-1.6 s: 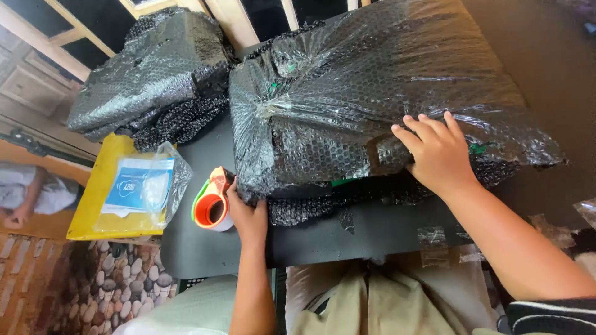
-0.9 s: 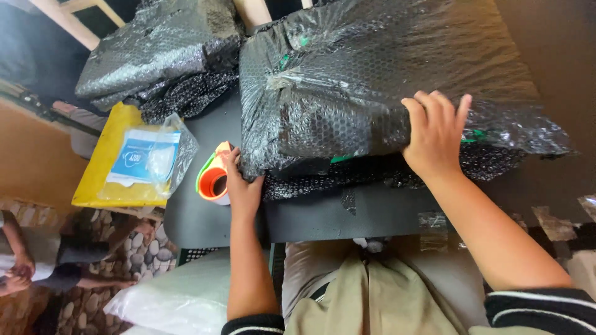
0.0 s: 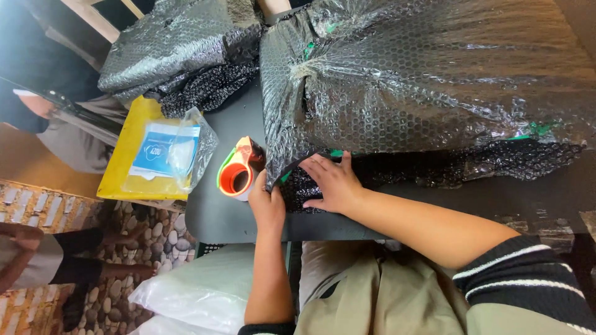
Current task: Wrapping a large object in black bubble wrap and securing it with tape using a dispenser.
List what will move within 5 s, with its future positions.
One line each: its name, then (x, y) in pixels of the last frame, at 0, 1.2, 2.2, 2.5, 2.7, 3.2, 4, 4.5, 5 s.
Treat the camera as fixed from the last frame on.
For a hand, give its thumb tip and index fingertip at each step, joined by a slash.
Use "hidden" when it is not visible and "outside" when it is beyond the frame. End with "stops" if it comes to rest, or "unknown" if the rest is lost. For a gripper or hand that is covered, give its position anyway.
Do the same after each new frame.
large black bubble-wrapped package: (410, 79) (424, 81) (416, 81) (416, 82) (418, 80) (424, 92) (432, 86) (430, 83) (423, 97)
left hand: (273, 183)/(275, 165) (262, 173)/(267, 161) (282, 173)/(273, 157) (288, 176)/(280, 158) (288, 166)/(296, 172) (255, 184)/(249, 168) (394, 149)/(418, 119) (394, 156)/(415, 131) (457, 163)/(460, 169)
right hand: (305, 205)/(303, 164) (309, 204)/(295, 192) (301, 195)/(302, 162) (292, 189)/(304, 164) (289, 186)/(299, 164) (358, 192)/(351, 173) (416, 161)/(423, 143) (422, 155)/(437, 147) (541, 151)/(551, 170)

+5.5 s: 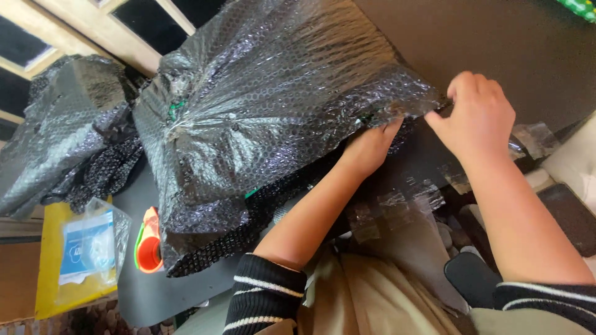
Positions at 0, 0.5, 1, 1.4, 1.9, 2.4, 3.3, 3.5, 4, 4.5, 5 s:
large black bubble-wrapped package: (270, 116) (271, 114) (267, 111) (271, 108) (272, 104) (271, 102) (266, 99) (260, 95) (253, 97) stops
left hand: (379, 143)/(400, 117) (380, 141)/(386, 124) (388, 136)/(385, 131) (365, 173)/(369, 144) (240, 192)/(244, 176) (245, 187)/(245, 179) (264, 181)/(262, 170) (285, 183)/(263, 154) (231, 211)/(213, 187) (210, 200)/(206, 183) (178, 179)/(169, 168)
right hand: (436, 116)/(455, 101) (430, 129)/(433, 137) (428, 139)/(439, 153) (412, 146)/(439, 114) (282, 162)/(280, 166) (291, 163)/(294, 162) (276, 151)/(278, 153) (279, 188)/(278, 160) (251, 193)/(238, 176) (216, 172)/(209, 172) (230, 184)/(229, 187)

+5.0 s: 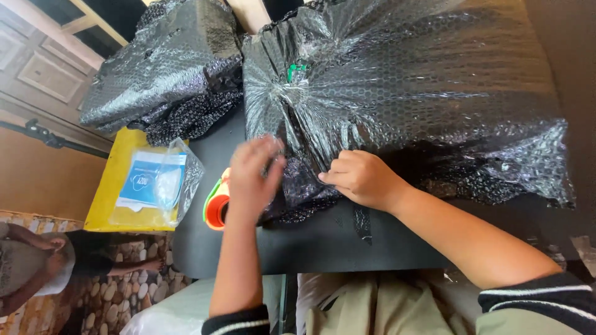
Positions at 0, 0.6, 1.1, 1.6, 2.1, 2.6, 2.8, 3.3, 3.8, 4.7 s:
strip of clear tape: outside outside outside outside outside outside outside outside outside (479, 211)
left hand: (283, 157)/(281, 144) (322, 181)/(321, 156) (360, 193)/(362, 192) (373, 205)/(366, 162) (356, 174)/(355, 165) (363, 180)/(359, 166) (376, 180)/(381, 173) (382, 149)/(386, 142) (375, 145)/(384, 143) (374, 146)/(383, 143)
right hand: (331, 179)/(328, 181) (331, 191)/(335, 194) (380, 185)/(372, 167) (397, 196)/(399, 190) (388, 175)/(392, 160) (403, 145)/(398, 125) (401, 144)/(402, 131) (400, 140)/(404, 120) outside (487, 215)/(499, 214)

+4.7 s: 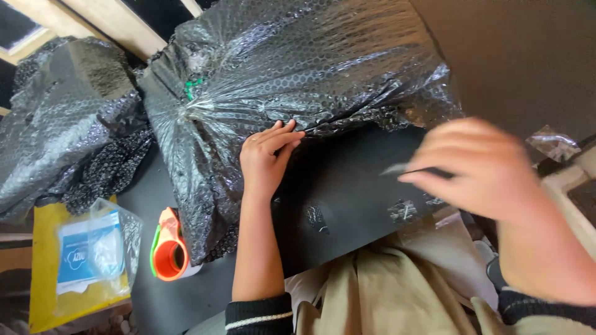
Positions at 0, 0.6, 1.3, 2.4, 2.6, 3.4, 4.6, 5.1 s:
large black bubble-wrapped package: (298, 79) (286, 77) (285, 76) (293, 75) (295, 77) (307, 94) (309, 91) (303, 86)
strip of clear tape: (399, 169) (284, 118) hidden hidden hidden hidden hidden hidden
left hand: (295, 138)/(301, 133) (290, 133)/(290, 125) (293, 132)/(290, 127) (244, 155)/(237, 140) (186, 194)/(162, 183) (235, 262)/(231, 253) (263, 251)/(257, 245) (269, 243)/(255, 238)
right hand: (405, 171)/(414, 166) (295, 130)/(303, 137) (301, 133)/(283, 111) (296, 130)/(298, 133) (302, 130)/(297, 132) (286, 235)/(273, 206) (294, 255)/(274, 218) (294, 246)/(273, 217)

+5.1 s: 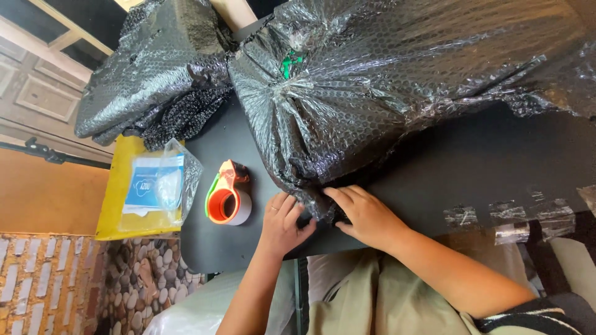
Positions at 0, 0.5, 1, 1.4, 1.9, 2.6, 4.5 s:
left hand: (314, 214)/(302, 205) (323, 216)/(317, 178) (328, 220)/(312, 189) (303, 192)/(318, 177) (298, 198)/(315, 175) (293, 174)/(286, 174) (289, 160)/(284, 166)
right hand: (338, 223)/(324, 190) (340, 224)/(329, 195) (335, 208)/(336, 208) (347, 199)/(339, 188) (331, 163)/(325, 166) (326, 162)/(334, 152) (548, 166)/(532, 168)

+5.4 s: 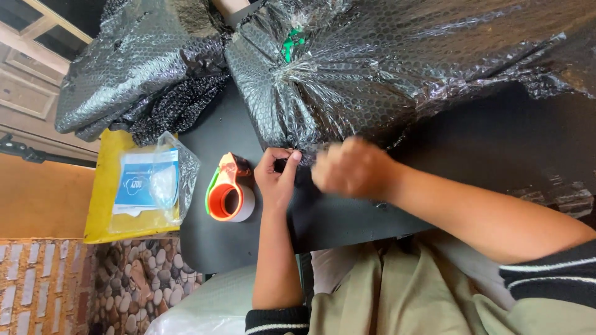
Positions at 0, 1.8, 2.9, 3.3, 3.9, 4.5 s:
large black bubble-wrapped package: (386, 54) (401, 50) (400, 64) (402, 61) (401, 61) (407, 56)
left hand: (297, 152)/(289, 159) (353, 159)/(361, 139) (458, 167)/(464, 163) (485, 161)/(485, 164) (485, 125)/(485, 122) (485, 116)/(479, 110)
right hand: (313, 182)/(316, 170) (578, 46)/(594, 22) (525, 182)/(516, 160) (473, 180)/(473, 152) (503, 128)/(548, 116) (505, 112)/(506, 115)

